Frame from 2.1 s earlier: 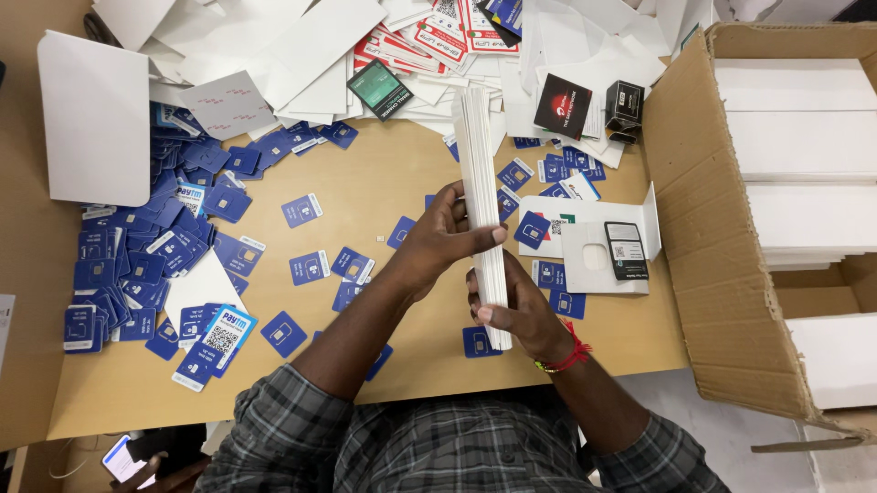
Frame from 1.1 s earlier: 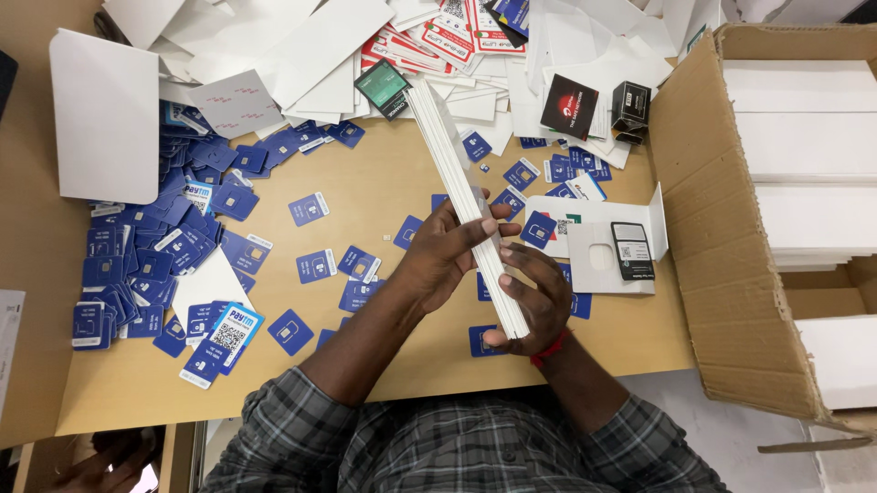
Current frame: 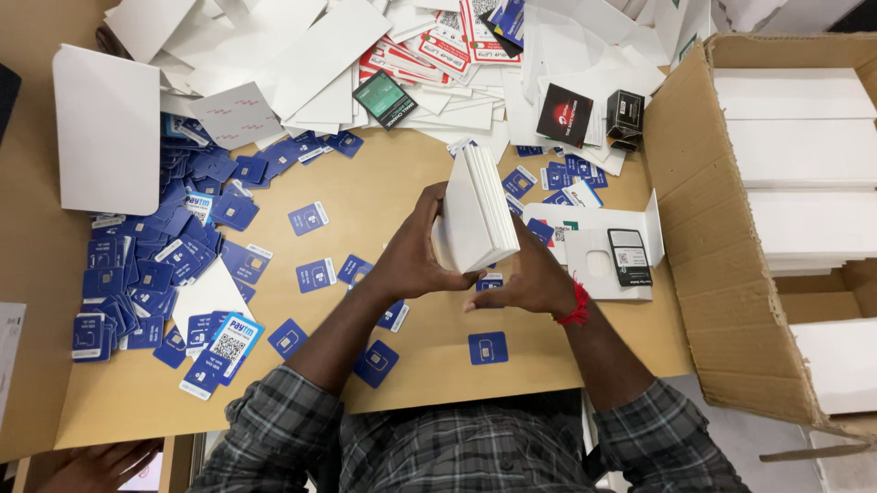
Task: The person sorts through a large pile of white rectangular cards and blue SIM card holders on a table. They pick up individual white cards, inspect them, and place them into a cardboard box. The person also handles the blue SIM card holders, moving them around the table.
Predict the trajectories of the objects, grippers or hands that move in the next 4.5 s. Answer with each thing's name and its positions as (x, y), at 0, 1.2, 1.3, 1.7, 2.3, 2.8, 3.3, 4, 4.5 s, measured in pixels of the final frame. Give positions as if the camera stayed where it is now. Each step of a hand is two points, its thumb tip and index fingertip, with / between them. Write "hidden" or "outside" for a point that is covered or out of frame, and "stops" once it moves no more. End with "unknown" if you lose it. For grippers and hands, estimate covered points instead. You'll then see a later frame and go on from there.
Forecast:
thick stack of white cards: (476, 212) (473, 209) (479, 212) (633, 221) outside outside (864, 247) (849, 237) (844, 238)
left hand: (479, 281)/(463, 189) (471, 290)/(457, 188) (474, 290)/(461, 183) (526, 326)/(526, 226) (714, 322)/(699, 225) (846, 269)/(876, 157) (766, 240)/(791, 199) (749, 244)/(783, 237) (685, 246)/(737, 214)
right hand: (466, 312)/(473, 207) (454, 287)/(453, 181) (458, 280)/(464, 177) (601, 269)/(618, 172) (862, 294)/(837, 266) outside outside/(868, 259) (852, 252)/(843, 285) (850, 252)/(852, 291)

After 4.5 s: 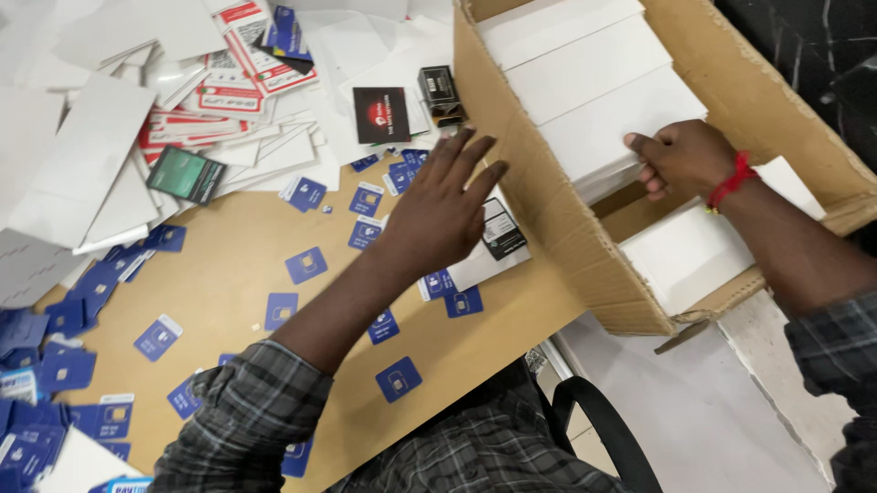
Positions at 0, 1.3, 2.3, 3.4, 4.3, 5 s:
stack of white cards: hidden (33, 158) (69, 165) (79, 204) (138, 246) (114, 205)
tiny SIM chip: (326, 210) (273, 201) (222, 239) (223, 241) hidden hidden
left hand: (474, 209)/(497, 162) (116, 260)/(44, 204) (73, 227)/(66, 232) (125, 213)/(62, 226) (157, 267)/(131, 251) (117, 261)/(107, 243)
right hand: (629, 138)/(647, 170) (202, 232)/(224, 223) (160, 252)/(173, 253) (163, 253)/(176, 253) (170, 227)/(182, 205) (152, 236)/(145, 200)

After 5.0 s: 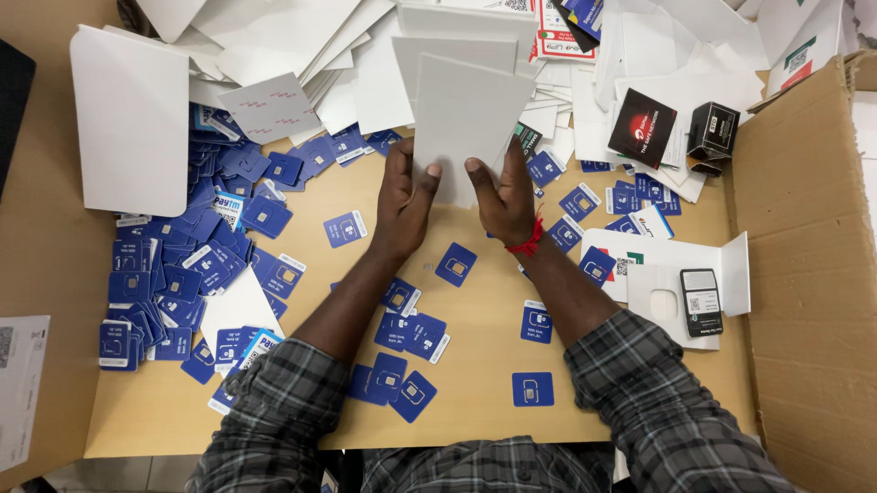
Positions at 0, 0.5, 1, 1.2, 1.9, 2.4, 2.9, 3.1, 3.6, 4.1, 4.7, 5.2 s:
stack of white cards: (463, 116) (460, 132) (460, 140) (447, 133) (421, 171) (437, 187) (438, 191) (439, 191) (437, 196) (439, 189) (444, 190) (449, 194)
white rectangular card: (378, 75) (378, 75) (378, 75) (378, 75) (378, 75) (378, 75) (408, 71) (443, 96) (434, 175) hidden hidden hidden
grey card with red print: (270, 108) (270, 108) (270, 108) (270, 108) (270, 108) (270, 108) (270, 108) (270, 108) (270, 108) (270, 108) (267, 125) (263, 148)
left hand: (436, 168)/(433, 146) (438, 174)/(426, 138) (436, 177)/(428, 156) (423, 173)/(419, 155) (341, 130)/(347, 139) (341, 147)/(351, 151) (345, 149)/(354, 137) (344, 149)/(355, 130) (347, 150)/(336, 116) (350, 143)/(357, 148) (297, 94)/(280, 72) (272, 145)/(261, 129)
right hand: (472, 161)/(484, 124) (458, 187)/(478, 134) (454, 187)/(470, 141) (451, 193)/(464, 146) (471, 189)/(461, 161) (409, 92)/(426, 104) (450, 99)/(450, 95) (497, 120)/(501, 112) (508, 201)/(495, 189) (498, 217)/(503, 197) (506, 216)/(511, 201) (512, 211)/(519, 196)

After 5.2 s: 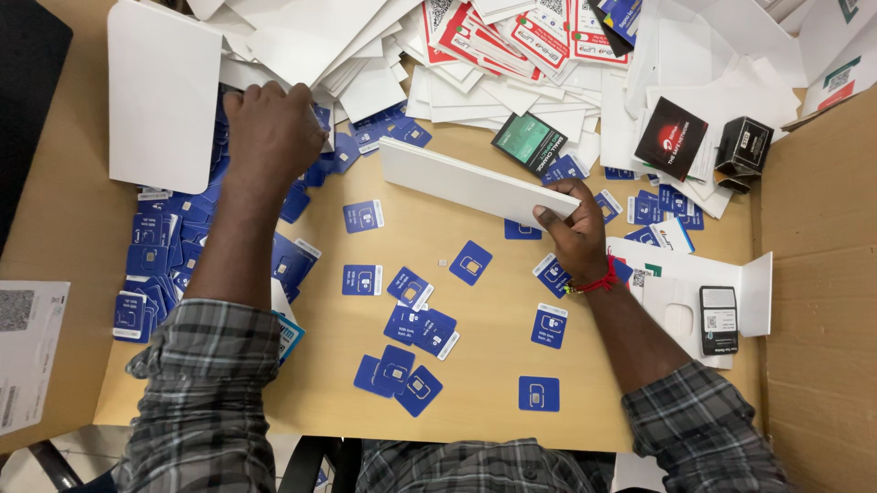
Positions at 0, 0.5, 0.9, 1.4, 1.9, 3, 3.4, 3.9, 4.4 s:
stack of white cards: (478, 188) (480, 187) (487, 186) (484, 183) (479, 185) (493, 185) stops
white rectangular card: (322, 25) (337, 8) (354, 3) (357, 16) (429, 29) (518, 163) (517, 160) hidden hidden
left hand: (312, 125)/(302, 109) (335, 82)/(280, 19) (332, 88)/(292, 29) (356, 92)/(303, 46) (399, 90)/(358, 54) (431, 172)/(434, 171) (431, 152)/(412, 181) (412, 140)/(422, 164) (409, 147)/(416, 156)
right hand: (539, 209)/(547, 195) (539, 212)/(545, 198) (551, 213)/(556, 198) (549, 208)/(552, 193) (543, 209)/(548, 194) (558, 195)/(574, 176) (559, 187)/(579, 165) (559, 183)/(567, 170) (578, 175)/(567, 175)

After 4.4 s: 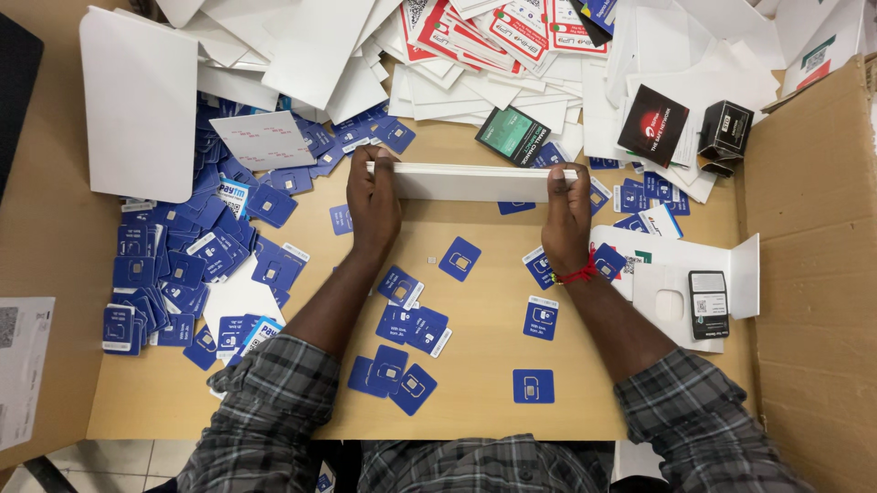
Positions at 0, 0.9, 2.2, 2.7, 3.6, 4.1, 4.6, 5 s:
white rectangular card: (317, 41) (325, 27) (431, 64) (493, 171) (504, 167) hidden hidden hidden
left hand: (385, 154)/(392, 163) (333, 70)/(309, 56) (366, 115)/(347, 86) (410, 175)/(422, 180) (418, 167)/(423, 175) (386, 163)/(403, 183) (382, 163)/(402, 180) (378, 160)/(400, 175)
right hand: (558, 171)/(548, 172) (555, 174)/(543, 179) (555, 175)/(543, 182) (566, 179)/(563, 163) (563, 172)/(567, 163) (561, 168)/(555, 163) (563, 177)/(557, 171) (560, 180)/(554, 177)

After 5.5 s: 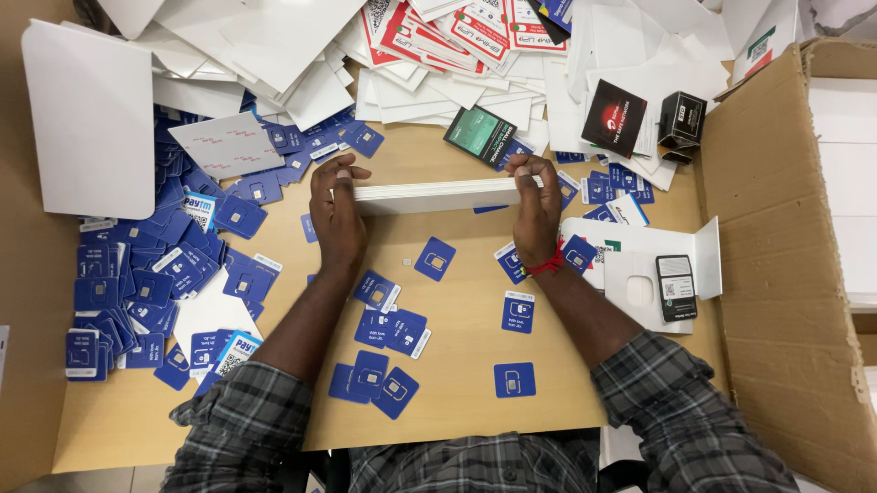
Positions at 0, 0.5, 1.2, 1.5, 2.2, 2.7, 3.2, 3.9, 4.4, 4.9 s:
stack of white cards: (438, 196) (439, 192) (440, 197) (441, 196) (441, 196) (441, 196) (443, 198) (443, 193) (501, 156) (684, 249)
left hand: (341, 175)/(355, 161) (339, 175)/(349, 142) (338, 174)/(368, 164) (338, 175)/(363, 167) (341, 170)/(371, 166) (340, 170)/(361, 146) (342, 172)/(354, 144) (437, 202)/(445, 191) (472, 170)/(454, 152) (666, 253)/(646, 236)
right hand: (522, 172)/(514, 169) (525, 168)/(516, 141) (534, 165)/(519, 156) (534, 166)/(515, 156) (534, 168)/(509, 175) (535, 171)/(513, 152) (536, 171)/(512, 150) (537, 167)/(513, 178) (603, 155)/(609, 115) (681, 295)/(659, 258)

